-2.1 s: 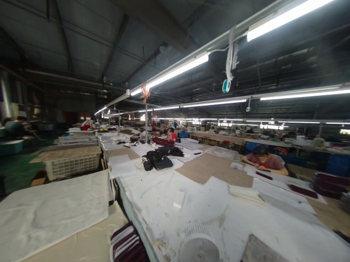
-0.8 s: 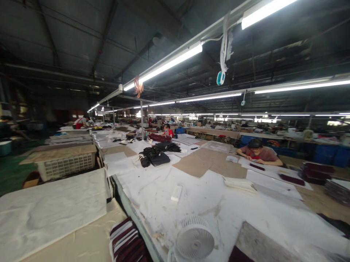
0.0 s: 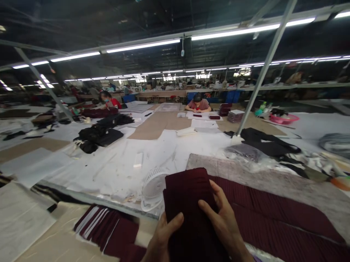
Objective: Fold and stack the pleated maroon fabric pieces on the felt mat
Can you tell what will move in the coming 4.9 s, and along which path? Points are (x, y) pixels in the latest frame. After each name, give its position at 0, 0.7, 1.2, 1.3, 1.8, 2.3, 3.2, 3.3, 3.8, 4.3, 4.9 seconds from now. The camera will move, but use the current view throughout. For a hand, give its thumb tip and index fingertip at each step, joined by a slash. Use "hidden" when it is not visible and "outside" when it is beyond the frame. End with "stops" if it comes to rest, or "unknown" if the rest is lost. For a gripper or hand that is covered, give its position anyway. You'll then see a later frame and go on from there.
stack of maroon fabric pieces: (190, 215) (222, 211) (235, 215) (234, 215) (229, 214) (232, 214) (224, 210) (224, 211) (228, 213) (227, 217) (225, 214)
left hand: (182, 207)/(180, 195) (212, 199)/(211, 185) (234, 209)/(236, 192) (233, 207)/(235, 191) (221, 201)/(220, 188) (228, 206)/(227, 190) (201, 183)/(210, 176) (200, 183)/(210, 175) (204, 188)/(210, 176) (218, 204)/(216, 185) (194, 185)/(207, 179)
right hand: (201, 198)/(207, 180) (243, 213)/(240, 210) (248, 209)/(253, 216) (247, 209)/(254, 217) (254, 211)/(251, 201) (253, 205)/(257, 213) (239, 202)/(241, 210) (238, 202)/(240, 209) (239, 202)/(245, 212) (243, 208)/(240, 191) (238, 204)/(230, 196)

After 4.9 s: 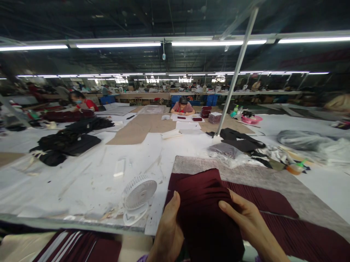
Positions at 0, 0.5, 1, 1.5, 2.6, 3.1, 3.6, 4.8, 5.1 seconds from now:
stack of maroon fabric pieces: (208, 215) (207, 214) (204, 215) (205, 213) (207, 219) (208, 219) (203, 216) stops
left hand: (177, 190)/(190, 182) (175, 189)/(184, 179) (176, 189)/(190, 181) (201, 211)/(195, 188) (178, 190)/(189, 185) (186, 207)/(198, 191) (196, 202)/(195, 189) (176, 192)/(185, 187) (180, 196)/(187, 189)
right hand: (219, 203)/(212, 196) (223, 201)/(217, 198) (214, 201)/(208, 196) (215, 201)/(208, 195) (216, 204)/(210, 197) (215, 196)/(211, 195) (212, 192)/(211, 186) (211, 204)/(209, 204) (209, 202)/(205, 199)

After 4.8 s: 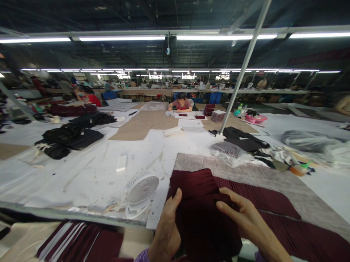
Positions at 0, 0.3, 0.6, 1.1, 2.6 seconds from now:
left hand: (180, 189)/(189, 184) (184, 193)/(192, 187) (204, 211)/(200, 188) (207, 215)/(200, 188) (203, 210)/(204, 199)
right hand: (215, 202)/(213, 202) (214, 200)/(209, 197) (215, 201)/(208, 194) (215, 204)/(208, 193) (225, 200)/(226, 197)

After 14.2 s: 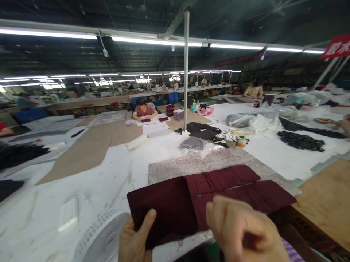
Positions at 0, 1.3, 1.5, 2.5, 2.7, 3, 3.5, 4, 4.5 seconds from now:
stack of maroon fabric pieces: (163, 210) (171, 204) (182, 201) (192, 196) (194, 195) (195, 194) (192, 192) (188, 191) (187, 192)
left hand: (159, 211)/(151, 196) (166, 199)/(161, 195) (176, 200)/(171, 198) (187, 193)/(179, 185) (189, 193)/(179, 184) (193, 193)/(180, 179) (185, 186)/(176, 179) (182, 191)/(176, 189) (180, 191)/(175, 189)
right hand: (222, 251)/(232, 255) (234, 231)/(233, 237) (197, 182)/(197, 185) (197, 181)/(206, 185) (200, 182)/(207, 184) (204, 185)/(208, 180) (209, 180)/(206, 170) (203, 190)/(197, 180) (203, 186)/(198, 187)

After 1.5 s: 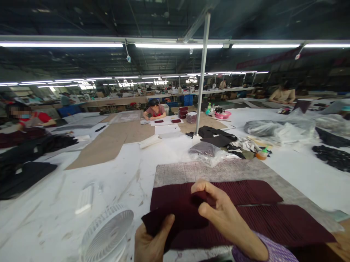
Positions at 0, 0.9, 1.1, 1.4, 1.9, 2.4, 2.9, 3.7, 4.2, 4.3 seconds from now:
stack of maroon fabric pieces: (179, 215) (192, 210) (194, 210) (195, 209) (193, 205) (188, 204) (188, 204) (194, 203) (202, 194) (203, 193)
left hand: (174, 212)/(170, 207) (187, 206)/(180, 195) (188, 206)/(180, 193) (192, 209)/(181, 189) (185, 199)/(177, 188) (181, 202)/(177, 198) (180, 202)/(176, 198) (185, 194)/(182, 199) (193, 184)/(187, 183) (195, 184)/(190, 184)
right hand: (196, 198)/(198, 199) (200, 194)/(209, 201) (203, 196)/(210, 199) (207, 200)/(212, 195) (213, 196)/(212, 184) (204, 207)/(199, 193) (206, 200)/(200, 201) (197, 217)/(191, 198) (204, 186)/(202, 179) (206, 183)/(206, 173)

